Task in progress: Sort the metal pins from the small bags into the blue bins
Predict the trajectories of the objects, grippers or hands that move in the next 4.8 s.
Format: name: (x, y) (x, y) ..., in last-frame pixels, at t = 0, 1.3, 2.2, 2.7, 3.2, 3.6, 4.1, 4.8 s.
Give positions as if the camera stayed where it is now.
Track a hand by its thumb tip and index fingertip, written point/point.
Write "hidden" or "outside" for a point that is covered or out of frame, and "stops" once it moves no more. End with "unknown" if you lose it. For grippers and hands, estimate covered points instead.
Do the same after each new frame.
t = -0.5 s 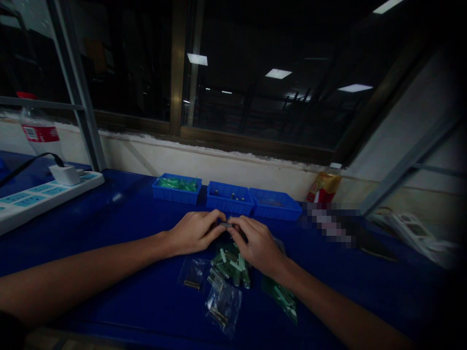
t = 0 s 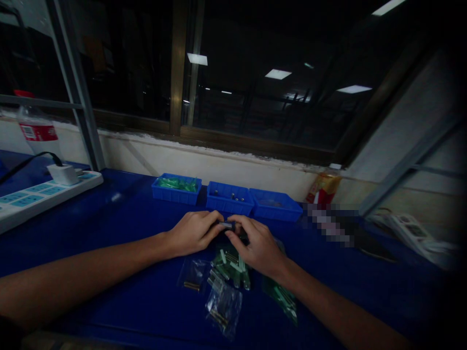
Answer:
right hand: (231, 232)/(228, 222) (231, 231)/(228, 226) (231, 231)/(228, 229) (229, 236)/(229, 228) (230, 233)/(228, 232) (229, 232)/(230, 226) stops

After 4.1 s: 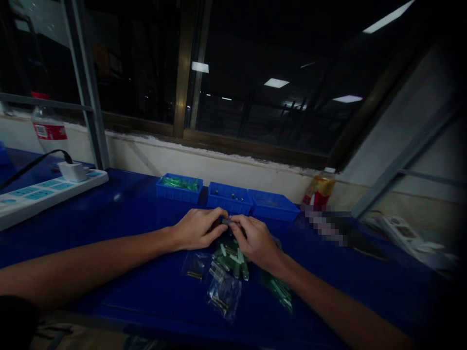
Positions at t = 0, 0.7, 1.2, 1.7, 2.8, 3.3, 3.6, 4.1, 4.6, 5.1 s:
left hand: (225, 226)/(227, 220) (225, 222)/(226, 215) (224, 220)/(226, 219) (225, 224)/(228, 222) (224, 224)/(222, 229) (225, 225)/(222, 229) (225, 228)/(227, 221) stops

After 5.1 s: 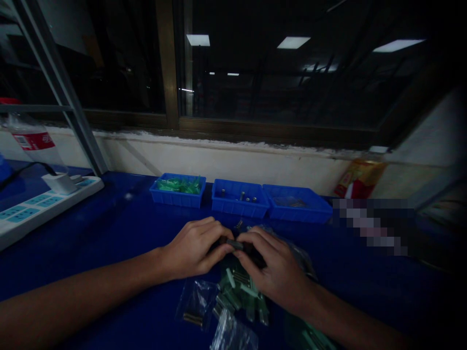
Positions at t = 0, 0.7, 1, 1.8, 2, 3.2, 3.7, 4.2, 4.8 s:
small silver metal pin: (235, 244) (234, 243) (234, 244) (235, 241) (234, 238) (242, 238) (243, 228) (241, 238) (233, 232)
right hand: (238, 251)/(236, 244) (240, 250)/(235, 245) (237, 253)/(236, 243) (241, 247)/(236, 238) (241, 241)/(236, 238) (249, 243)/(243, 240) (248, 233)/(242, 231) (250, 233)/(250, 250) (239, 244)/(235, 235)

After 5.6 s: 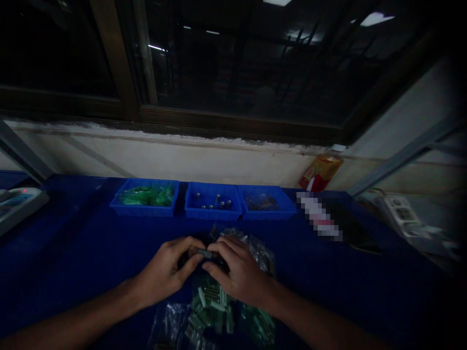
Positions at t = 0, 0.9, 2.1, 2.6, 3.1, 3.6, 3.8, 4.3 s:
small silver metal pin: (205, 253) (205, 257) (218, 191) hidden hidden hidden hidden hidden
small clear plastic bag: hidden hidden (209, 240) (196, 248) (193, 233) (212, 253) (212, 259) (204, 254)
left hand: (202, 255)/(206, 254) (201, 256)/(201, 263) (203, 251)/(213, 238) (190, 242)/(195, 233) (186, 233)/(193, 232) (201, 269)/(213, 262) (200, 266)/(205, 273) (197, 256)/(196, 257)
right hand: (206, 262)/(208, 256) (208, 264)/(206, 256) (214, 195)/(214, 192) (210, 197)/(206, 195) (205, 209)/(205, 210) (221, 254)/(217, 254) (226, 263)/(219, 262) (211, 273)/(205, 264)

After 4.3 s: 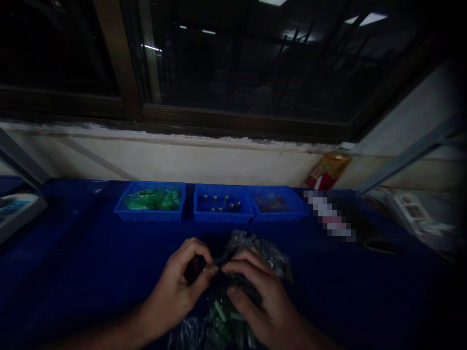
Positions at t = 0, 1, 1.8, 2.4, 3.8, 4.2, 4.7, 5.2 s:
small clear plastic bag: (220, 262) (217, 253) (209, 263) (205, 256) (203, 263) (214, 266) (204, 268) (212, 271)
left hand: (212, 265)/(211, 267) (210, 257)/(209, 256) (206, 251)/(209, 259) (196, 260)/(203, 246) (200, 262)/(202, 254) (216, 293)/(221, 280) (200, 263)/(196, 257) (204, 271)/(208, 265)
right hand: (231, 285)/(222, 275) (231, 276)/(221, 262) (223, 267)/(210, 267) (215, 260)/(216, 260) (213, 271)/(204, 267) (217, 261)/(213, 257) (220, 272)/(208, 264) (215, 264)/(214, 258)

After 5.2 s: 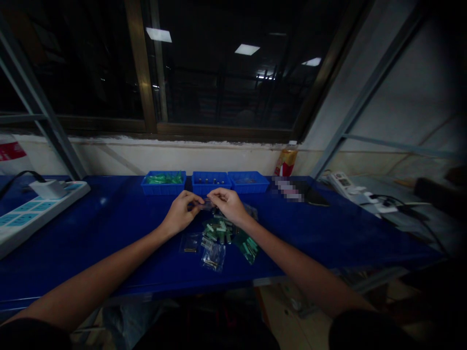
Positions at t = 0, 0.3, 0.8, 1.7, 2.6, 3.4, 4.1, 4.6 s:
small clear plastic bag: (207, 204) (204, 203) (203, 201) (203, 201) (205, 199) (202, 197) (210, 197) (211, 196)
right hand: (208, 197)/(207, 198) (207, 202)/(202, 199) (206, 196)/(205, 206) (206, 199)/(203, 206) (208, 196)/(205, 202) (209, 199)/(204, 202) (211, 196)/(207, 197) (215, 193)/(214, 184)

